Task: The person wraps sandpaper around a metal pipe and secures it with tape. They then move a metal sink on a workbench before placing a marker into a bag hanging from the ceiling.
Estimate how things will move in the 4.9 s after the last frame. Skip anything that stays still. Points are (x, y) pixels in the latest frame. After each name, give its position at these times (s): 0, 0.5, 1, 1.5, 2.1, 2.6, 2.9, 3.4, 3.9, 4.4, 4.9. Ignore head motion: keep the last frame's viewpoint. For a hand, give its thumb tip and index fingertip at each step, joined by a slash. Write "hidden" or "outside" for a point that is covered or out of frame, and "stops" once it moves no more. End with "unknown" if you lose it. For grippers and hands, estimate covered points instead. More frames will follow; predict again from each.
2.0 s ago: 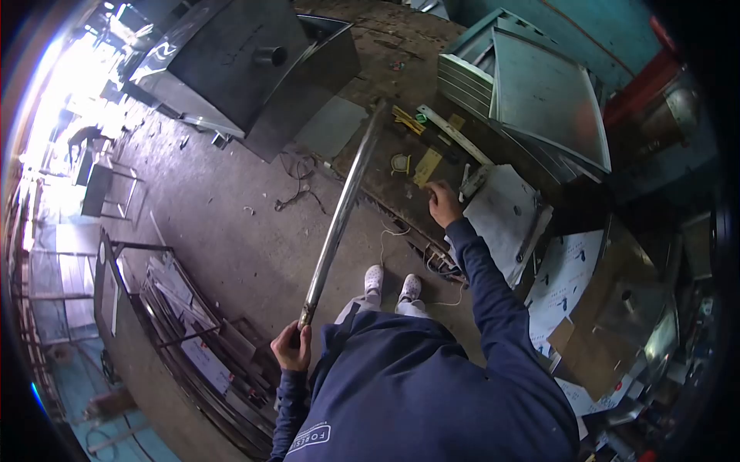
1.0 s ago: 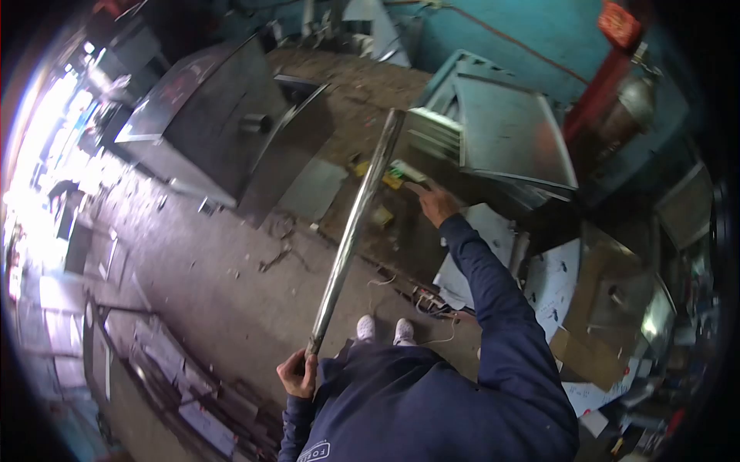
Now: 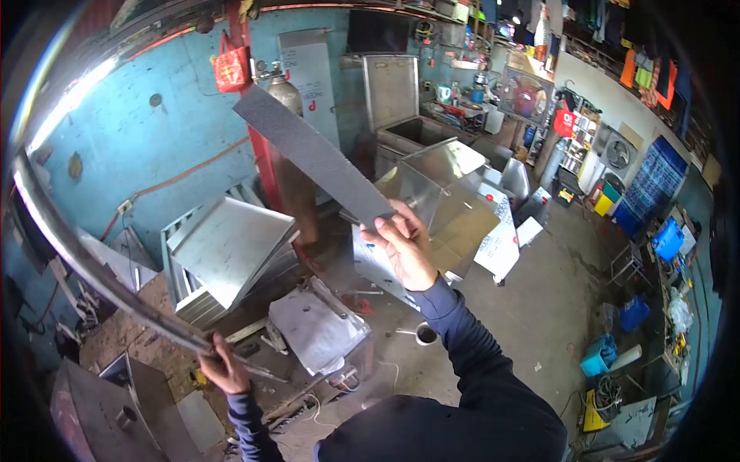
long steel pipe: (150, 316) (164, 262) (167, 257) (200, 241) (184, 256) (266, 346) (295, 350) (280, 359) stops
sandpaper strip with yellow backing: (314, 157) (201, 174) (246, 259) (236, 226) (151, 186) (444, 236) (422, 306) (337, 345) (333, 439) outside outside
left hand: (216, 335)/(215, 330) (201, 291)/(196, 286) (202, 294)/(191, 283) (213, 300)/(223, 287) (204, 323)/(202, 320) (265, 361)/(252, 353) (305, 344)/(297, 336) (311, 366)/(290, 355) (330, 445)/(320, 441) outside outside
right hand: (382, 220)/(378, 195) (305, 207)/(297, 196) (323, 197)/(315, 190) (318, 178)/(302, 158) (249, 183)/(245, 159) (457, 273)/(453, 267) (436, 310)/(434, 305) (369, 341)/(369, 339) (348, 427)/(340, 425) outside outside

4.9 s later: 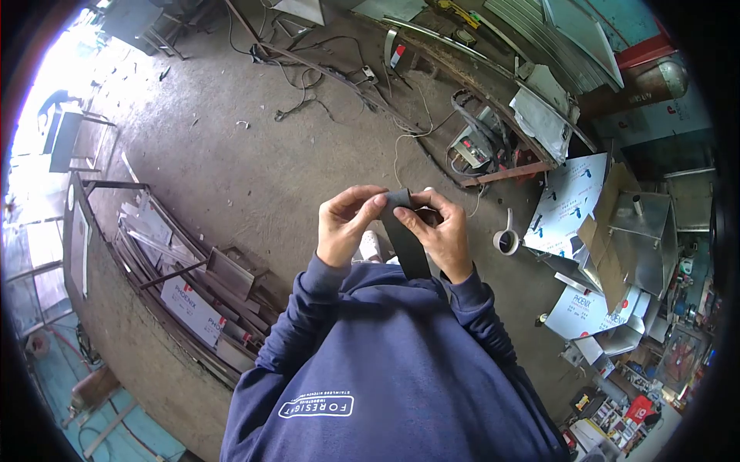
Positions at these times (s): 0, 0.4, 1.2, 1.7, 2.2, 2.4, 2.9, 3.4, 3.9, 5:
sandpaper strip with yellow backing: (404, 233) (399, 240) (397, 223) (412, 228) (413, 230) (417, 231) (426, 236) (428, 238) (427, 238) (455, 282)
left hand: (379, 198)/(382, 187) (381, 191)/(383, 185) (367, 193)/(360, 181) (375, 208)/(368, 193) (372, 211)/(362, 187) (377, 214)/(367, 192) (377, 212)/(372, 202) (381, 213)/(375, 205) (380, 212)/(374, 204) (426, 256)/(437, 257)
right hand: (401, 206)/(404, 197) (405, 210)/(402, 195) (420, 223)/(420, 200) (436, 224)/(435, 207) (437, 224)/(436, 211) (439, 226)/(438, 210) (453, 233)/(450, 215) (455, 237)/(455, 222) (456, 235)/(454, 221) (463, 282)/(465, 253)

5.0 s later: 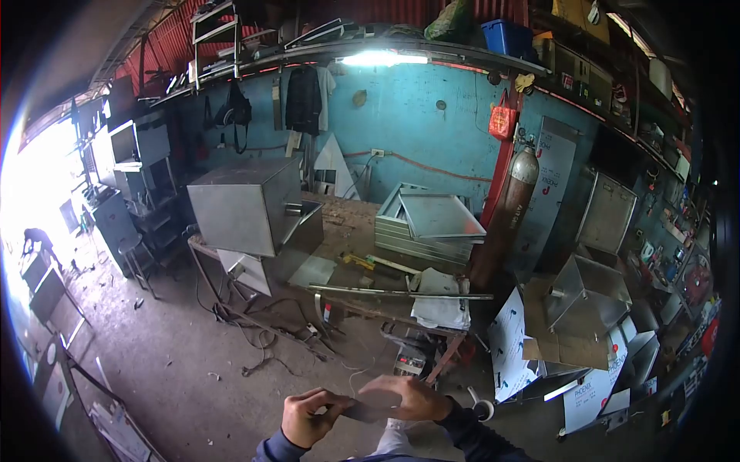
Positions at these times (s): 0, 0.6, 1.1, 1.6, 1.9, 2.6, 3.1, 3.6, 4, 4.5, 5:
sandpaper strip with yellow backing: (365, 410) (353, 407) (314, 455) (287, 449) (291, 411) (260, 402) (250, 424) (287, 404) (364, 350) (405, 309) hidden
left hand: (344, 401)/(347, 398) (356, 413)/(350, 403) (289, 425)/(292, 419) (239, 417)/(247, 416) (247, 388)/(249, 386) (259, 391)/(214, 402) (253, 430)/(221, 429) (284, 401)/(277, 390) (364, 347)/(366, 352) (401, 302)/(399, 304) (392, 284)/(389, 294)
right hand: (370, 409)/(366, 397) (361, 407)/(368, 397) (296, 422)/(310, 418) (247, 419)/(260, 408) (252, 387)/(260, 378) (243, 395)/(223, 394) (237, 421)/(218, 421) (290, 386)/(287, 381) (374, 336)/(371, 343) (408, 300)/(410, 301) (396, 289)/(403, 293)

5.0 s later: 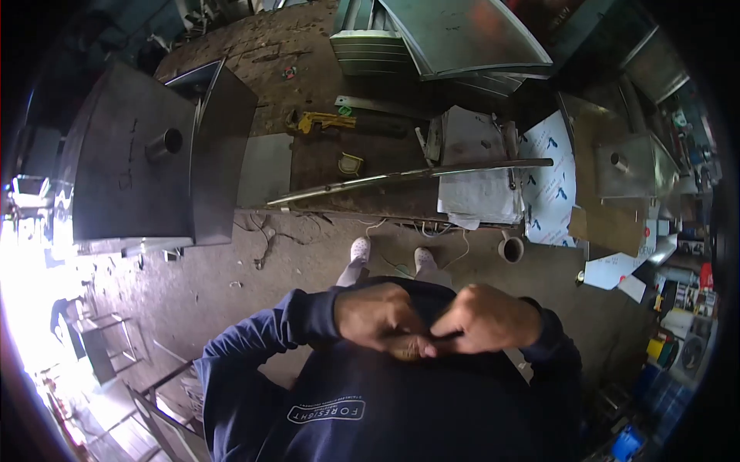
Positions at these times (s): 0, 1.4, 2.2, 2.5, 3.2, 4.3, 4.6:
sandpaper strip with yellow backing: hidden (484, 226) (433, 240) (437, 205) (427, 173) (454, 228) (460, 253)
left hand: (425, 353)/(419, 345) (473, 184)/(477, 178) (435, 165)/(429, 180) (416, 195)/(436, 174) (455, 227)/(426, 160) (460, 206)/(453, 197) (463, 226)/(448, 221)
right hand: (433, 350)/(446, 336) (511, 194)/(492, 159) (452, 163)/(450, 173) (468, 145)/(454, 157) (425, 184)/(435, 141) (463, 220)/(461, 210) (458, 242)/(460, 233)

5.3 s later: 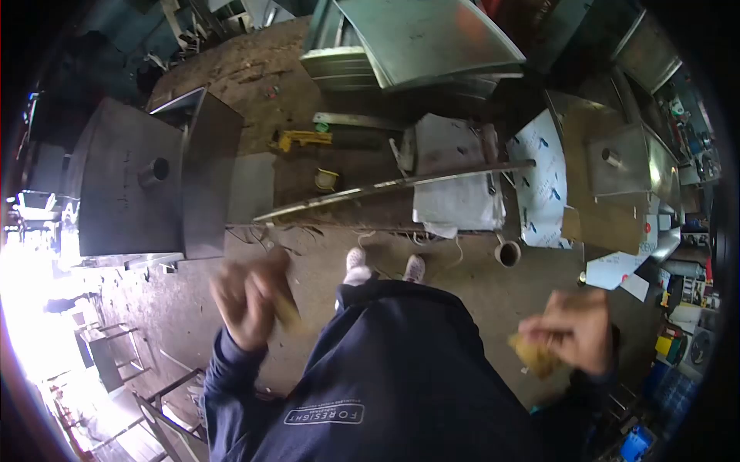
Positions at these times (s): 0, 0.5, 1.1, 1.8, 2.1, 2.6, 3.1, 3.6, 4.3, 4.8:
sandpaper strip with yellow backing: (534, 352) (479, 290) (415, 291) (359, 297) (285, 299) (192, 295) (141, 299) (114, 290) (91, 280) (87, 268)
torn piece of yellow-backed sandpaper: (281, 306) (295, 124) (295, 124) hidden hidden hidden hidden hidden hidden hidden
left hand: (242, 275)/(268, 275) (387, 191)/(384, 169) (376, 296)/(376, 283) (300, 417)/(300, 415) (306, 421)/(308, 420) (210, 396)/(213, 395) (206, 378)/(210, 379) (121, 360)/(123, 360) (130, 338)/(133, 341) (64, 280)/(64, 279)
right hand: (527, 335)/(527, 323) (470, 287)/(477, 246) (416, 293)/(406, 274) (350, 289)/(348, 280) (376, 293)/(377, 288) (190, 295)/(189, 293) (138, 298)/(138, 296) (159, 276)/(159, 275) (90, 281)/(89, 274) (85, 265)/(86, 263)

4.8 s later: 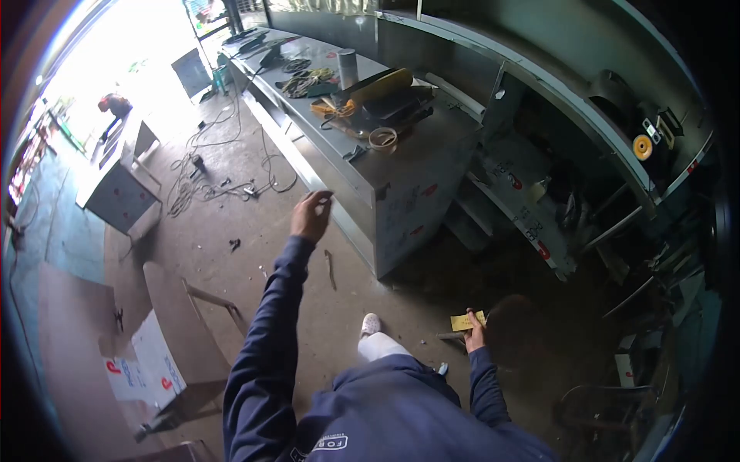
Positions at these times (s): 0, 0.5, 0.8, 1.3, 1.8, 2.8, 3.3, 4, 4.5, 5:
sandpaper strip with yellow backing: (466, 321) (455, 303) (412, 263) (342, 437) outside hidden hidden hidden hidden hidden
roll of masking tape: (383, 139) (399, 137) (440, 211) (391, 418) outside hidden hidden hidden hidden hidden
left hand: (329, 201)/(330, 193) (400, 149)/(400, 143) (417, 215)/(423, 206) (378, 400)/(392, 411) outside unknown
right hand: (470, 308)/(469, 305) (468, 281)/(464, 281) (417, 242)/(434, 236) (361, 412)/(373, 419) outside unknown

